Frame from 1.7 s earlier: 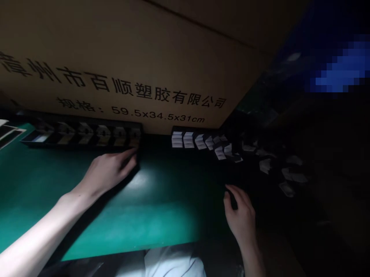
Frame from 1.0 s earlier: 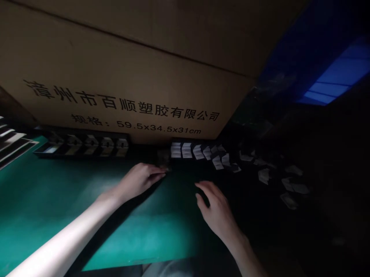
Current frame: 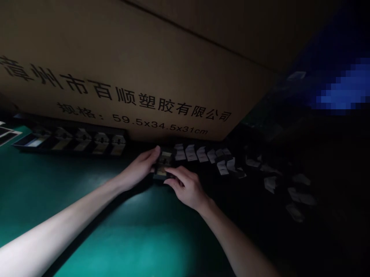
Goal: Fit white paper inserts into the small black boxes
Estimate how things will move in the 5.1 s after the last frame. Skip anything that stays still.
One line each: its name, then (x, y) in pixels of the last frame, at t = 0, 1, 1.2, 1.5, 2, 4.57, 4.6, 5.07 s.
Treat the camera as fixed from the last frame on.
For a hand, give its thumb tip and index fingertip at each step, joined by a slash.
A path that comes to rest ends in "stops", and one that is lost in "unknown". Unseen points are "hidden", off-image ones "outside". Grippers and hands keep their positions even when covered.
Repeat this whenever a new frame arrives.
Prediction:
left hand: (161, 145)/(169, 155) (163, 146)/(168, 153) (163, 147)/(168, 153) (160, 142)/(170, 153) (164, 148)/(172, 155) (165, 163)/(165, 145) unknown
right hand: (168, 178)/(163, 171) (186, 160)/(177, 156) (185, 161)/(177, 156) (186, 159)/(181, 154) (202, 188)/(191, 183) (184, 162)/(188, 159) (184, 162)/(187, 160) (186, 161)/(186, 157)

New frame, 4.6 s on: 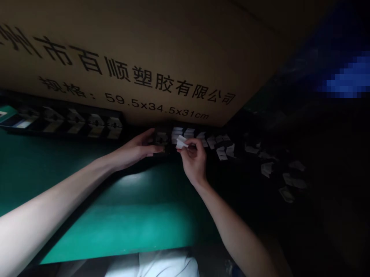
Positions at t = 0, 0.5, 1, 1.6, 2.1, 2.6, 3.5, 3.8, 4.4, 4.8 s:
small black hinged box: (161, 143) hidden hidden (162, 147) (164, 147) (162, 147) (162, 145) (164, 149) (165, 150) (161, 145)
white paper insert: (182, 142) (179, 141) (171, 144) (171, 146) (162, 148) (160, 147) (161, 146) (163, 149) (163, 149) (163, 142)
right hand: (182, 147)/(186, 144) (185, 145)/(184, 142) (178, 148)/(174, 147) (175, 149)/(172, 149) (170, 155)/(160, 154) (169, 158)/(157, 152) (167, 160)/(155, 150) (169, 161)/(159, 147) (170, 163)/(162, 145) (170, 160)/(159, 148)

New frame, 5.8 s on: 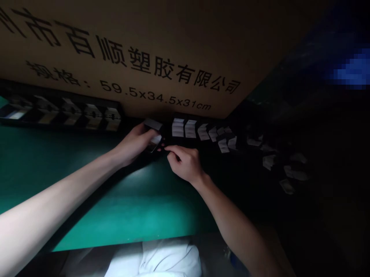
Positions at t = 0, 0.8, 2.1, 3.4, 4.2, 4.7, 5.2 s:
left hand: (161, 135)/(160, 134) (161, 133)/(160, 129) (158, 132)/(159, 131) (168, 135)/(165, 128) (161, 142)/(161, 127) (161, 142)/(159, 126) unknown

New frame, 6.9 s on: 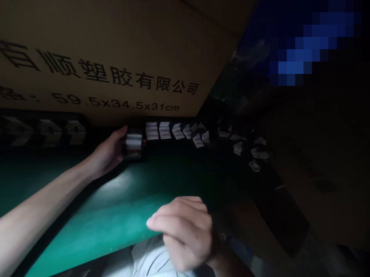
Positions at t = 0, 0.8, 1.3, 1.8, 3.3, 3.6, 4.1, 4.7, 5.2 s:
small black hinged box: (134, 145) (135, 148) (135, 148) (134, 148) (132, 148) (132, 148) (136, 150) stops
white paper insert: (134, 142) (136, 144) (136, 145) (135, 146) (132, 146) (133, 145) (135, 149) stops
white paper insert: hidden hidden (242, 150) (218, 141) (153, 136) (154, 137) (142, 142) (135, 144) (136, 141)
left hand: (129, 125)/(141, 135) (132, 128)/(143, 139) (131, 129)/(144, 141) (131, 127)/(143, 141) (124, 124)/(144, 141) (120, 122)/(143, 139) (131, 132)/(141, 140) (133, 134)/(138, 144) (133, 134)/(137, 143)
right hand: (164, 226)/(139, 225) (234, 146)/(240, 148) (243, 149)/(243, 149) (216, 141)/(220, 135) (153, 139)/(159, 135) (155, 139)/(153, 129) (151, 144)/(142, 142) (147, 147)/(132, 147) (146, 147)/(133, 138)

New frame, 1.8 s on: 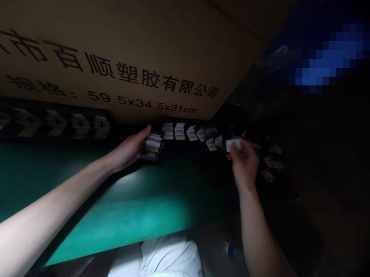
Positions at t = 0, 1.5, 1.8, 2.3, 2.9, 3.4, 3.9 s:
white paper insert: (234, 145) (171, 135) (173, 136) (162, 140) (155, 141) (155, 138) (155, 136)
left hand: (152, 125)/(161, 139) (147, 121)/(161, 139) (143, 120)/(160, 137) (150, 130)/(159, 138) stops
right hand: (232, 145)/(236, 140) (171, 138)/(177, 135) (174, 139)/(172, 128) (170, 143)/(162, 140) (165, 146)/(152, 144) (164, 146)/(153, 136) (158, 147)/(153, 142)

